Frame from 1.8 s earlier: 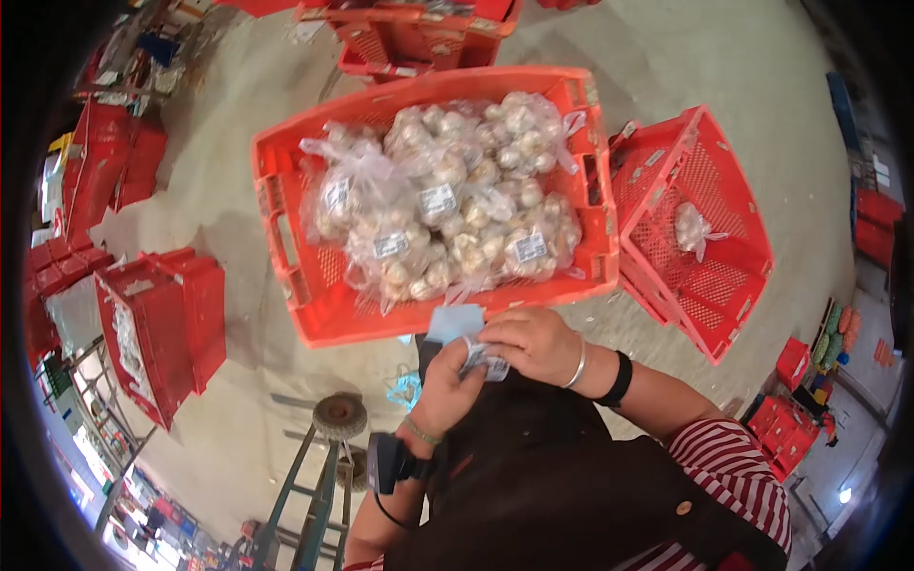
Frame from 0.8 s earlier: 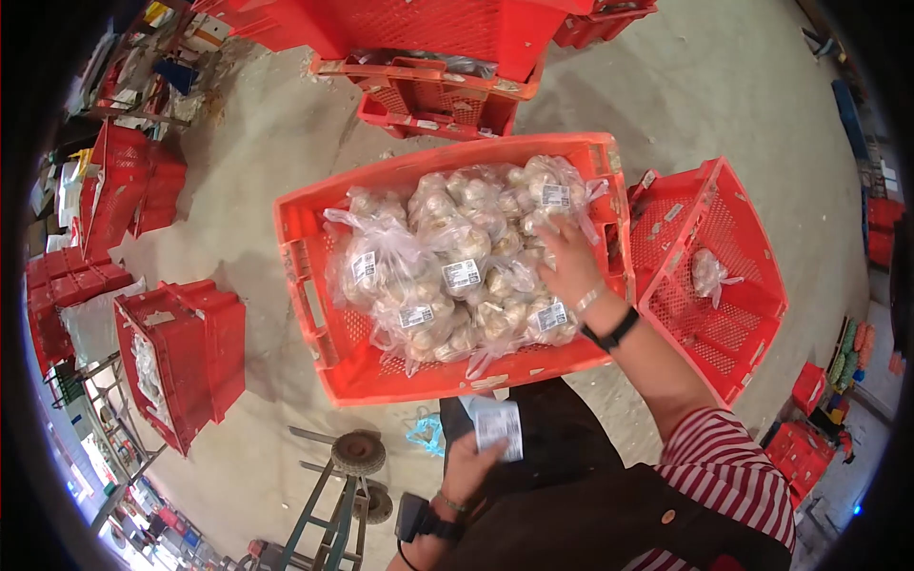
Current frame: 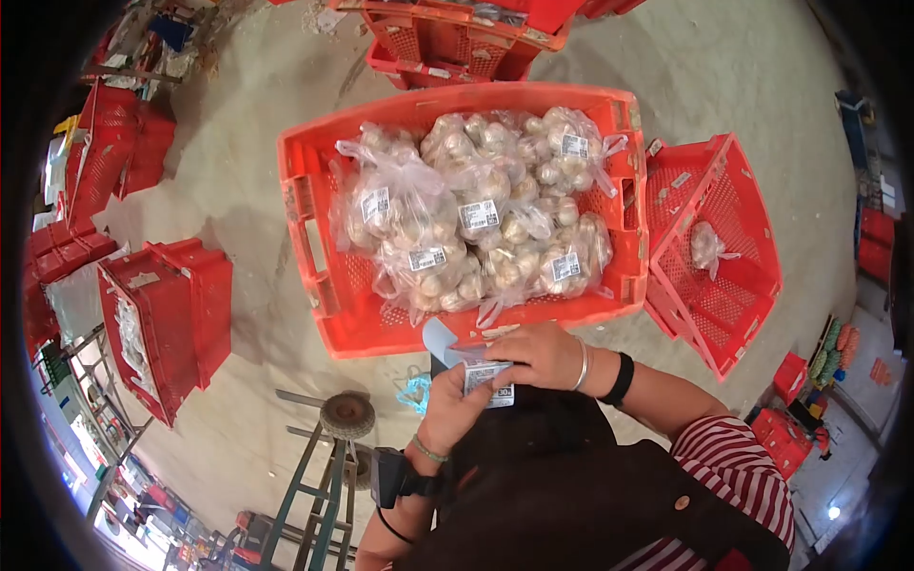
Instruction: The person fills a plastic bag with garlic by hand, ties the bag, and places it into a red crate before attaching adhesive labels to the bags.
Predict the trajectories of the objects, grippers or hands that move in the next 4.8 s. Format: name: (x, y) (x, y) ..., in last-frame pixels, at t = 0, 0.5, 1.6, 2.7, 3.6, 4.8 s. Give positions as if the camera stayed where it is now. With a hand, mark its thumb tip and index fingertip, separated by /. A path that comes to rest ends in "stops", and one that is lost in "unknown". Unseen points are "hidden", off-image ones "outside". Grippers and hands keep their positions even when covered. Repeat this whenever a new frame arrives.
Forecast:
blue-backed label strip: (471, 365) (446, 378) (450, 310) (499, 349) (434, 411) (433, 395)
knotted bag of garlic: (397, 204) (397, 204) (397, 204) (397, 204) (397, 204) (557, 277)
knotted bag of garlic: (511, 264) (506, 272) (537, 145) stops
white printed label: hidden hidden (457, 313) (552, 133) stops
white printed label: hidden hidden hidden (499, 377) (430, 320) (585, 241)
left hand: (491, 383)/(498, 371) (460, 416)/(467, 404) (478, 355)/(482, 340) (512, 385)/(516, 370) (427, 479)/(431, 466) (422, 461)/(430, 450)
right hand: (498, 381)/(487, 355) (517, 274)/(509, 264) (480, 340)/(472, 324) (514, 384)/(504, 362) (436, 320)/(436, 311) (590, 245)/(604, 229)

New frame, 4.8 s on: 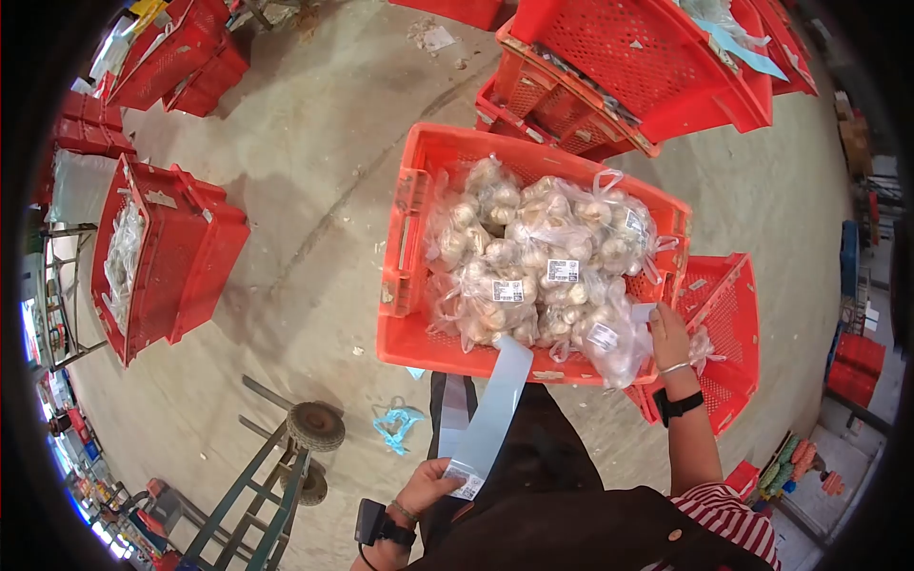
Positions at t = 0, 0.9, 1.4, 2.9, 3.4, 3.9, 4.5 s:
blue-backed label strip: (488, 417) (479, 432) (482, 386) (495, 392) (544, 363) (531, 366) (519, 425)
knotted bag of garlic: (564, 260) (564, 260) (564, 260) (592, 257) (653, 298) stops
knotted bag of garlic: hidden hidden hidden hidden (602, 285) (602, 285) (565, 262)
white printed label: (643, 311) (465, 211) stops
white printed label: hidden hidden (490, 411) (493, 417) (542, 365) (534, 385) hidden
left hand: (462, 480)/(471, 470) (479, 498)/(487, 485) (498, 425)/(503, 411) (496, 440)/(500, 432) (551, 384)/(561, 379) (548, 403)/(552, 386) (529, 494)/(539, 482)
right hand: (651, 314)/(658, 305) (455, 287)/(454, 273) (510, 416)/(500, 391) (644, 283)/(646, 275) (592, 381)/(601, 351) (564, 385)/(563, 372) (557, 253)/(555, 243)

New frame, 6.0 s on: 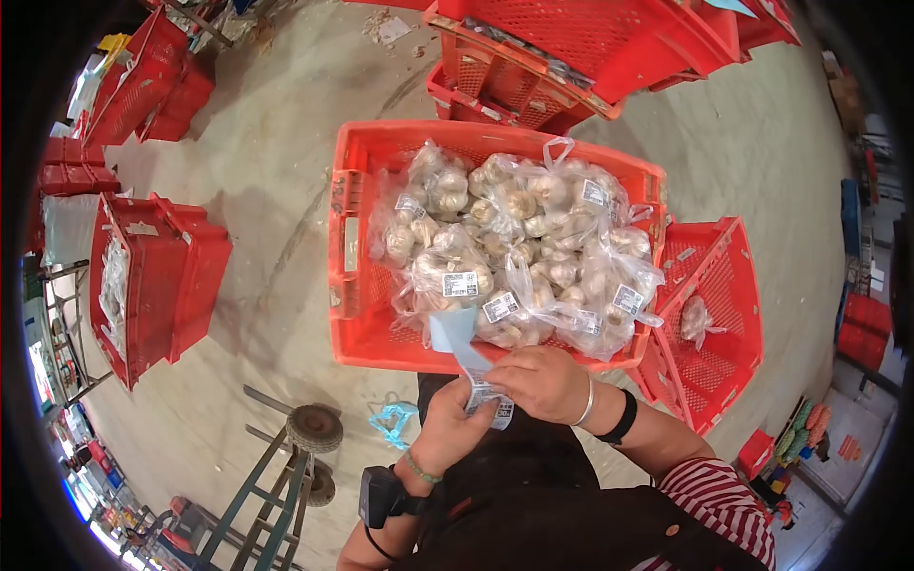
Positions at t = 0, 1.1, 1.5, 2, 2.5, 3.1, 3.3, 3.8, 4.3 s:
blue-backed label strip: (474, 367) (442, 387) (499, 409) (511, 373) (474, 352) (427, 363) (413, 349) (435, 387) (465, 405)
knotted bag of garlic: (501, 183) (507, 186) (510, 226) (569, 197) stops
white printed label: (483, 390) (506, 187) (534, 186) (571, 185) stops
white printed label: hidden hidden hidden (516, 392) (479, 365) (423, 367) (406, 366) (484, 193) hidden
left hand: (494, 404)/(498, 387) (444, 429)/(450, 415) (499, 496)/(514, 484) (515, 414)/(521, 403) (485, 383)/(498, 365) (439, 380)/(439, 364) (423, 378)/(426, 363) (454, 441)/(461, 432) (472, 468)/(480, 457)
right hand: (501, 392)/(496, 378) (521, 212)/(511, 197) (529, 256)/(533, 215) (585, 371)/(590, 335) (499, 373)/(489, 349) (442, 359)/(429, 345) (424, 365)/(406, 352) (494, 193)/(490, 194) (436, 207)/(449, 173)

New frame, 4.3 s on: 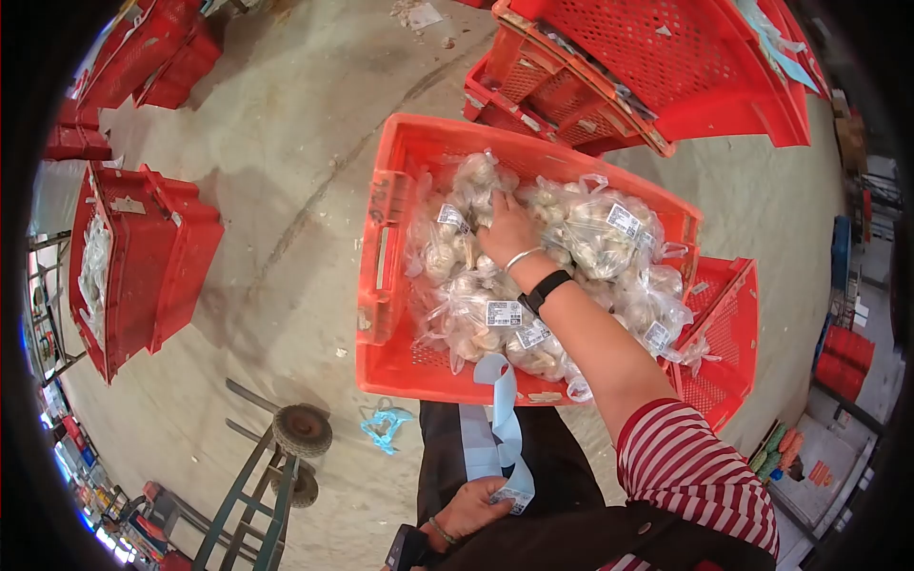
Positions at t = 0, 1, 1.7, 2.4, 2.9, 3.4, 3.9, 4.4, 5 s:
blue-backed label strip: (504, 440) (561, 428) hidden hidden hidden hidden hidden hidden hidden
knotted bag of garlic: (483, 186) (661, 300) (745, 509) (722, 525) (762, 487) (772, 495) (748, 488) (737, 394) (695, 384)
left hand: (512, 503)/(519, 491) (561, 446)/(562, 428) outside/(764, 482) outside/(766, 505) (788, 528)/(785, 463) (794, 557)/(801, 484) (785, 513)/(778, 474) (682, 478)/(674, 457) (585, 510)/(589, 495)
right hand: (484, 225)/(502, 189) (706, 349)/(710, 295) (803, 520)/(806, 466) (776, 525)/(769, 497) (818, 482)/(821, 436) (812, 488)/(814, 421) (787, 478)/(785, 434) (737, 399)/(747, 393) (662, 344)/(687, 317)

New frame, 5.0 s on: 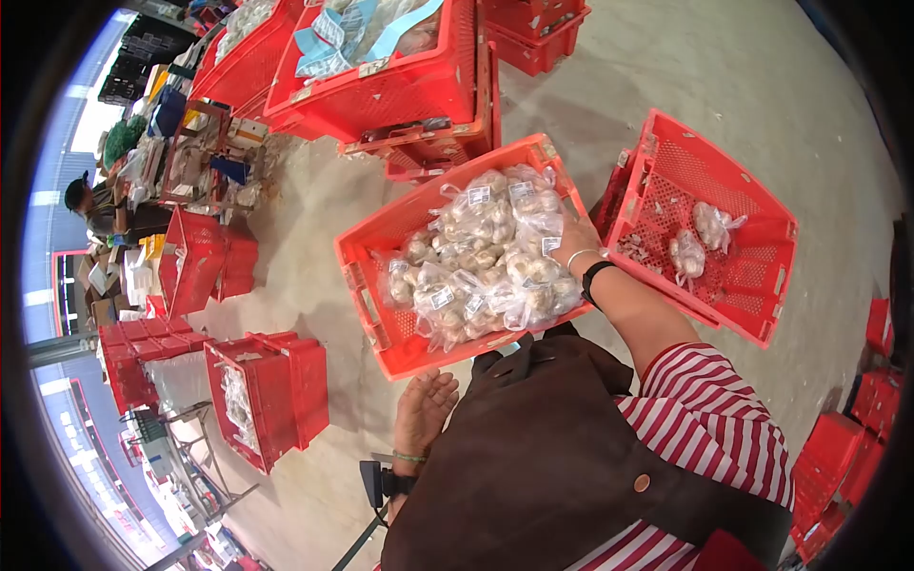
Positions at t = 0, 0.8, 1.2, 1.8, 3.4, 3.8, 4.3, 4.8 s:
knotted bag of garlic: (543, 240) (508, 279) (349, 439) (343, 485) (412, 414) (405, 419) (387, 452) (352, 468)
left hand: (421, 378)/(434, 372) (411, 358)/(430, 351) (381, 344)/(433, 302) (380, 386)/(397, 324) (413, 330)/(448, 309) (407, 328)/(442, 309) (465, 405)/(447, 351) (434, 421)/(415, 379)
right hand: (556, 251)/(568, 216) (568, 256)/(566, 242) (530, 471)/(518, 419) (458, 418)/(449, 346) (484, 347)/(483, 282) (476, 374)/(478, 280) (481, 355)/(470, 285) (448, 404)/(441, 351)

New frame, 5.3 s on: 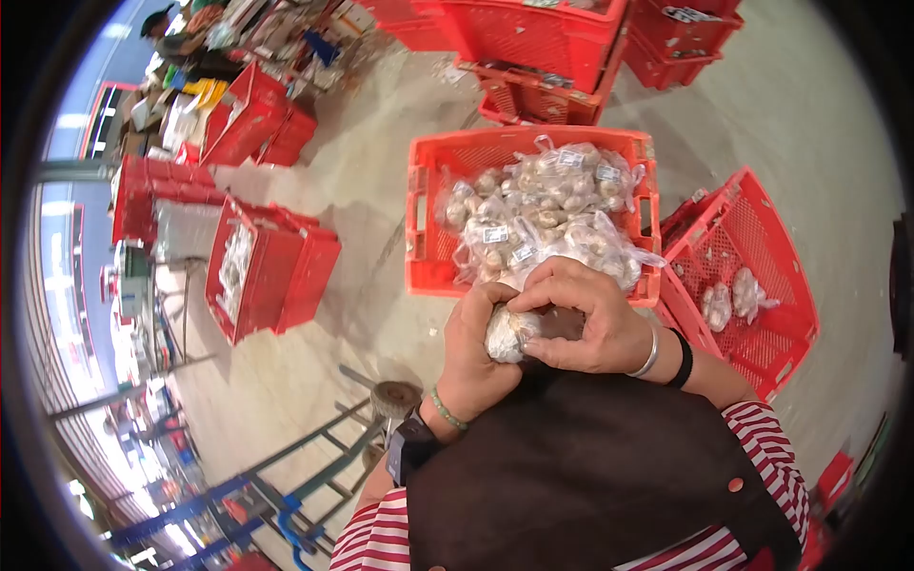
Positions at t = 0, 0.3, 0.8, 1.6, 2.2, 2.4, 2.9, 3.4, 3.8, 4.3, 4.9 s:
knotted bag of garlic: (517, 328) (479, 363) (349, 427) (311, 451) (350, 441) (357, 454) (406, 443) (419, 436) (370, 391) (359, 346) (426, 321)
left hand: (529, 339)/(516, 298) (497, 367)/(484, 338) (367, 430)/(363, 413) (327, 456)/(324, 445) (361, 466)/(356, 443) (372, 463)/(364, 435) (417, 458)/(402, 411) (415, 448)/(412, 417) (324, 385)/(333, 353) (322, 315)/(346, 308) (401, 286)/(429, 275)
right hand: (534, 349)/(518, 307) (496, 373)/(476, 340) (348, 433)/(337, 419) (312, 460)/(301, 454) (342, 436)/(339, 427) (360, 455)/(352, 446) (424, 442)/(402, 438) (434, 429)/(420, 416) (407, 404)/(395, 358) (379, 358)/(384, 310) (458, 338)/(468, 304)

